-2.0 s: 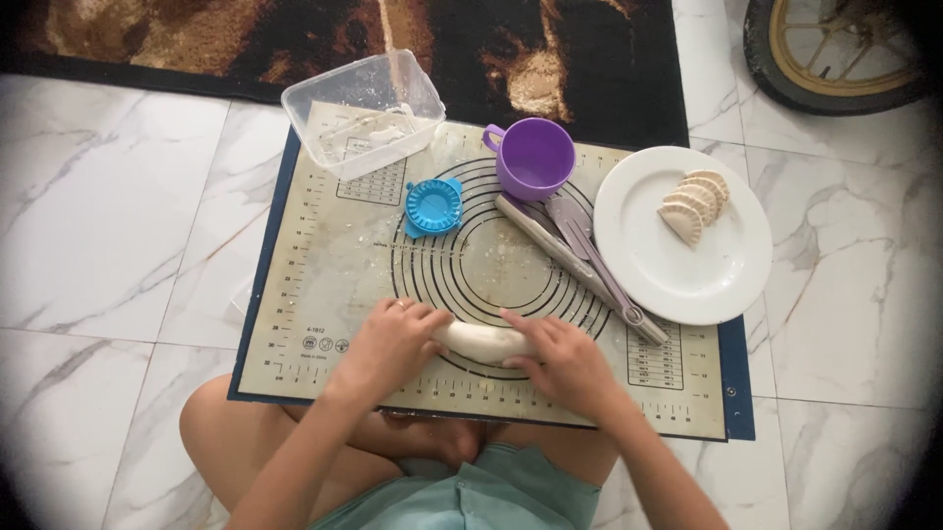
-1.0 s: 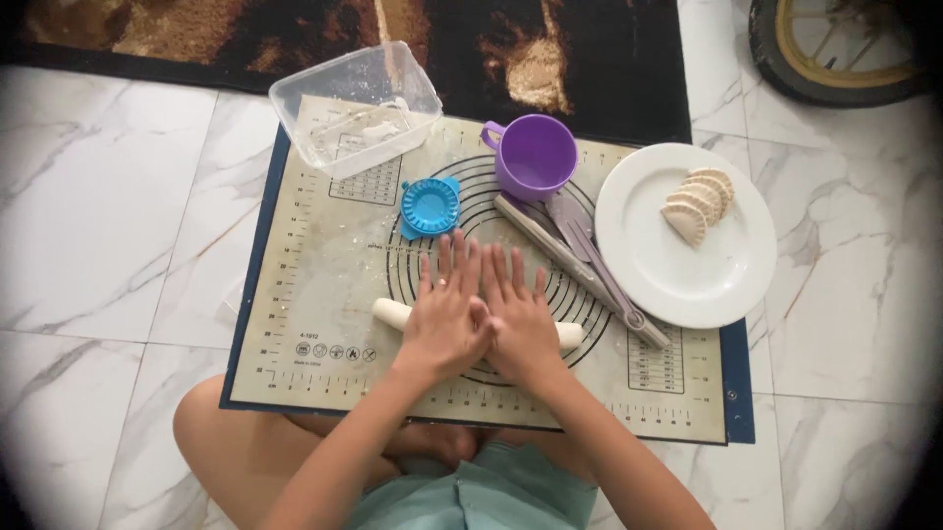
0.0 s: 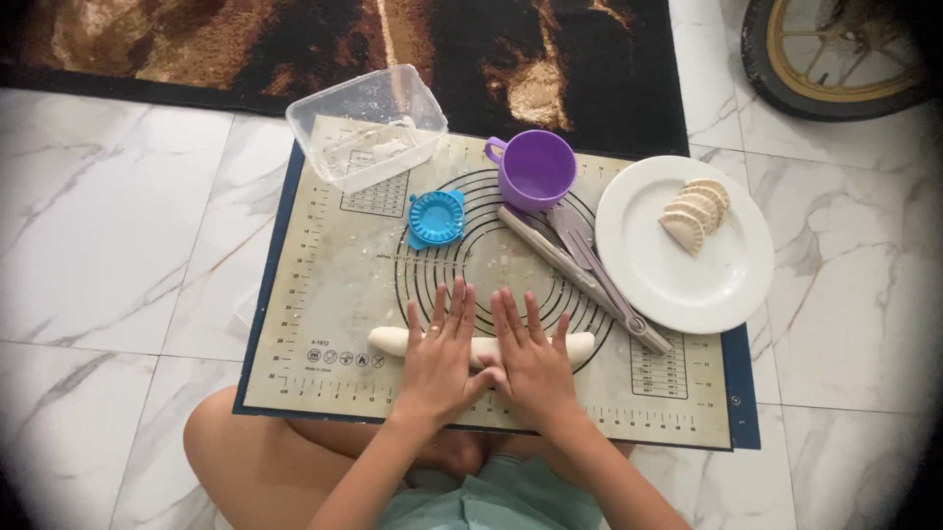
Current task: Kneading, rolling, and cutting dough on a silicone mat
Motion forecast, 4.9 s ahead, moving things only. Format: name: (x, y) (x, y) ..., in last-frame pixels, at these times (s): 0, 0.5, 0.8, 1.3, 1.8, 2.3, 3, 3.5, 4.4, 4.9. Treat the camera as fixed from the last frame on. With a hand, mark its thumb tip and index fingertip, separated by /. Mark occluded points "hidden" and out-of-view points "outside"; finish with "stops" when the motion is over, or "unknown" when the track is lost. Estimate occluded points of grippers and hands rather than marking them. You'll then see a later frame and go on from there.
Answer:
long white dough log: (482, 349) (484, 315) (480, 334) (482, 346) (478, 338) (449, 319) (451, 339) stops
mauve plastic spatula: (592, 262) (592, 262) (592, 262) (592, 262) (601, 267) (594, 299) (549, 339) (541, 337) (536, 347) (525, 338)
left hand: (512, 382)/(474, 290) (494, 276)/(445, 214) (480, 331)/(427, 259) (468, 316)/(392, 266) (539, 364)/(539, 315) (499, 308)/(492, 292) (505, 341)/(488, 304) (502, 340)/(496, 305) (503, 338)/(495, 307) (507, 333)/(494, 309)
right hand: (475, 363)/(493, 300) (488, 266)/(503, 217) (495, 305)/(512, 252) (623, 282)/(627, 276) (616, 304)/(616, 287) (596, 340)/(596, 322) (550, 377)/(554, 380) (542, 374)/(549, 375) (539, 387)/(546, 388) (533, 379)/(537, 378)

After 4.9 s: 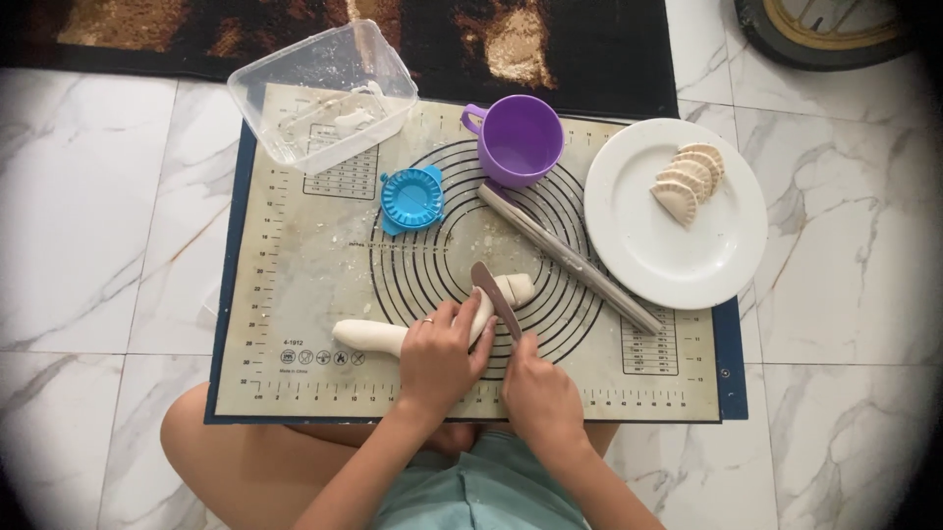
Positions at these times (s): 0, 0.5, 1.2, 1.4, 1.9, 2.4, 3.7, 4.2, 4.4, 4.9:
long white dough log: (438, 333) (436, 334) (420, 335) (414, 337) (380, 318) (465, 247) (474, 256) stops
mauve plastic spatula: (511, 322) (526, 330) (500, 333) (495, 331) (618, 308) (612, 293) (573, 281) stops
small white dough piece: (522, 287) (522, 287) (522, 287) (522, 287) (522, 287) (522, 287) (548, 307) hidden hidden hidden
small white dough piece: (502, 290) (502, 290) (502, 290) (502, 290) (502, 290) (502, 290) (502, 290) (502, 290) (496, 292) (508, 251)
small white dough piece: hidden hidden (481, 303) (481, 303) (481, 303) (481, 303) (483, 309) (466, 260) (466, 261) (426, 262)
left hand: (492, 322)/(478, 296) (482, 333)/(468, 315) (476, 331)/(465, 314) (480, 335)/(462, 315) (413, 314)/(399, 288) (533, 249)/(536, 215) (484, 315)/(468, 287) (457, 271)/(452, 234) (468, 276)/(458, 234) (445, 267)/(443, 231)
right hand: (521, 363)/(525, 363) (533, 365)/(539, 371) (517, 377)/(522, 377) (511, 372)/(514, 370) (623, 340)/(615, 341) (623, 334)/(633, 313) (536, 317)/(546, 284) (484, 316)/(521, 282) (484, 307)/(509, 288) (501, 263)/(537, 220)

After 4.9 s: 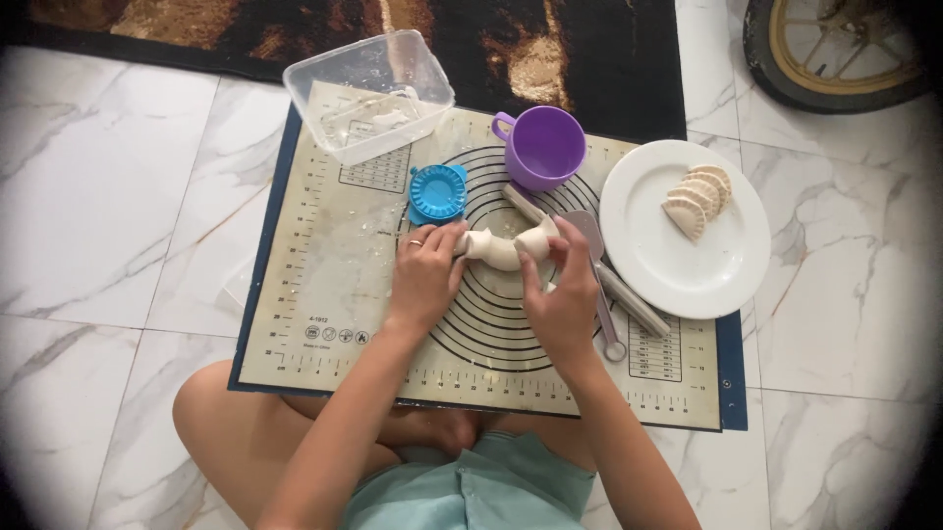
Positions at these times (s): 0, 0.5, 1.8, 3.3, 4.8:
long white dough log: (491, 253) (487, 255) (480, 244) (472, 236) (479, 227)
small white dough piece: hidden (527, 304) (527, 304) (542, 295) (523, 285)
small white dough piece: (532, 243) (510, 241) stops
left hand: (465, 262)/(466, 228) (452, 258)/(456, 238) (475, 275)/(452, 238) (466, 273)/(476, 244) (501, 305)/(494, 299)
right hand: (523, 257)/(560, 217) (516, 281)/(523, 219) (478, 268)/(534, 221) (525, 307)/(532, 290) (516, 307)/(510, 288)

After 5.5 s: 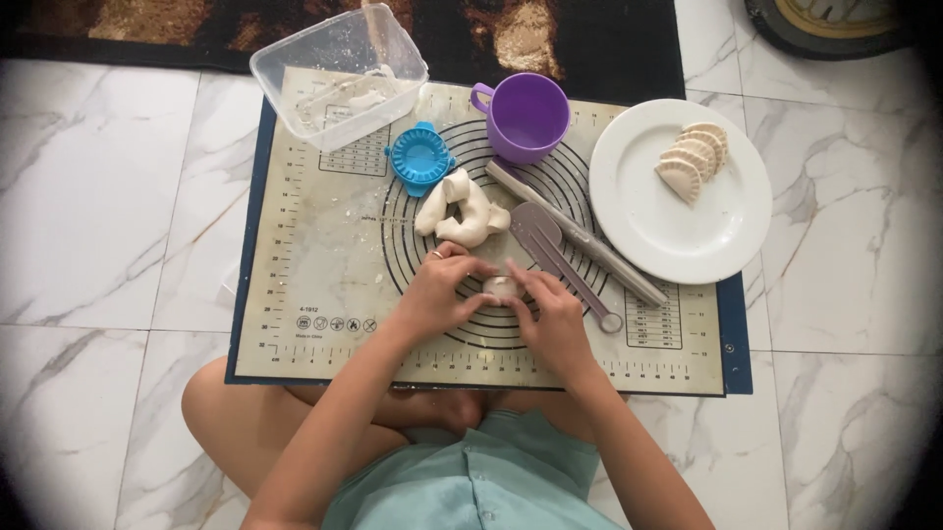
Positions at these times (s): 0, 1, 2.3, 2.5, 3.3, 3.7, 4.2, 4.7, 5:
left hand: (498, 300)/(491, 276) (498, 274)/(495, 269) (495, 295)/(489, 273) (490, 291)/(485, 281) (497, 280)/(493, 275) (482, 287)/(496, 250) (498, 281)/(486, 232) (497, 300)/(488, 293) (497, 283)/(484, 288)

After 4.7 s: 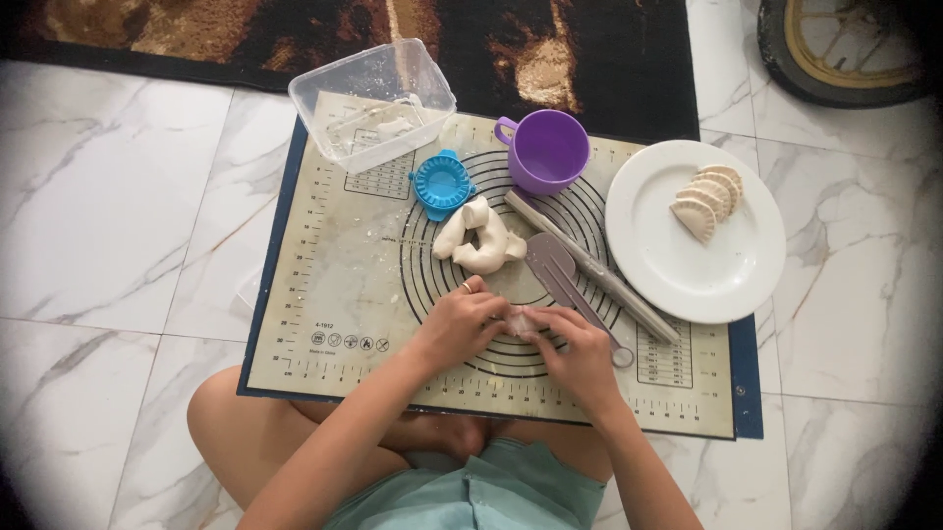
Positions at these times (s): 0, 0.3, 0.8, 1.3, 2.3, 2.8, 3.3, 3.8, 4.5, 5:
small white dough piece: (520, 322) (516, 310) (520, 316) (517, 311) (518, 318) (511, 301) (517, 315) (510, 294) (522, 316) (516, 309)
left hand: (510, 328)/(502, 321) (511, 312)/(498, 316) (506, 307)/(506, 304) (507, 308)/(513, 275) (504, 328)/(502, 314) (499, 303)/(491, 308) (507, 300)/(507, 301) (509, 306)/(504, 276) (515, 325)/(508, 309) (509, 314)/(499, 309)
right hand: (526, 331)/(526, 311) (522, 313)/(517, 301) (519, 345)/(519, 302) (514, 326)/(514, 298) (520, 332)/(523, 319) (522, 306)/(513, 299) (518, 340)/(532, 288) (524, 306)/(513, 290) (523, 326)/(530, 298) (518, 312)/(520, 300)

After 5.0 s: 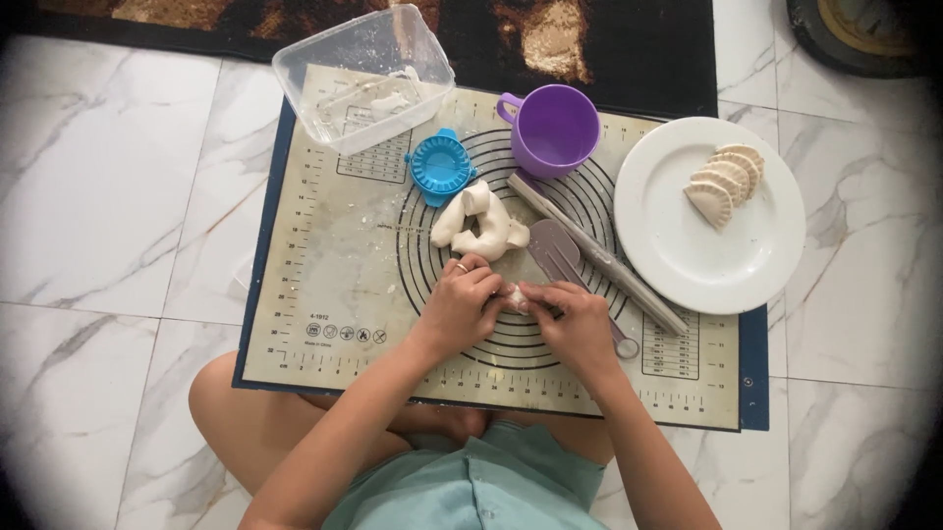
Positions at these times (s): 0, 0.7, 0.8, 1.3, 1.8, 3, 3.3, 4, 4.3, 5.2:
mauve plastic spatula: (573, 278) (573, 278) (573, 278) (586, 291) (638, 240) (610, 232) stops
steel rolling pin: (597, 253) (597, 253) (597, 253) (597, 253) (597, 253) (597, 275) (591, 281) (522, 315) (516, 298) (515, 301)
left hand: (511, 302)/(500, 297) (518, 306)/(514, 272) (522, 304)/(517, 270) (602, 316)/(604, 248) (588, 355)/(582, 258) (539, 327)/(524, 300) (548, 329)/(527, 307) (506, 265)/(440, 192) (501, 236)/(428, 172) (502, 243)/(430, 177)
right hand: (520, 302)/(522, 290) (514, 307)/(518, 285) (518, 308)/(517, 286) (590, 313)/(593, 287) (643, 254)/(650, 234) (603, 296)/(617, 282) (607, 307)/(617, 295) (533, 309)/(557, 267) (537, 256)/(580, 211) (549, 259)/(581, 215)

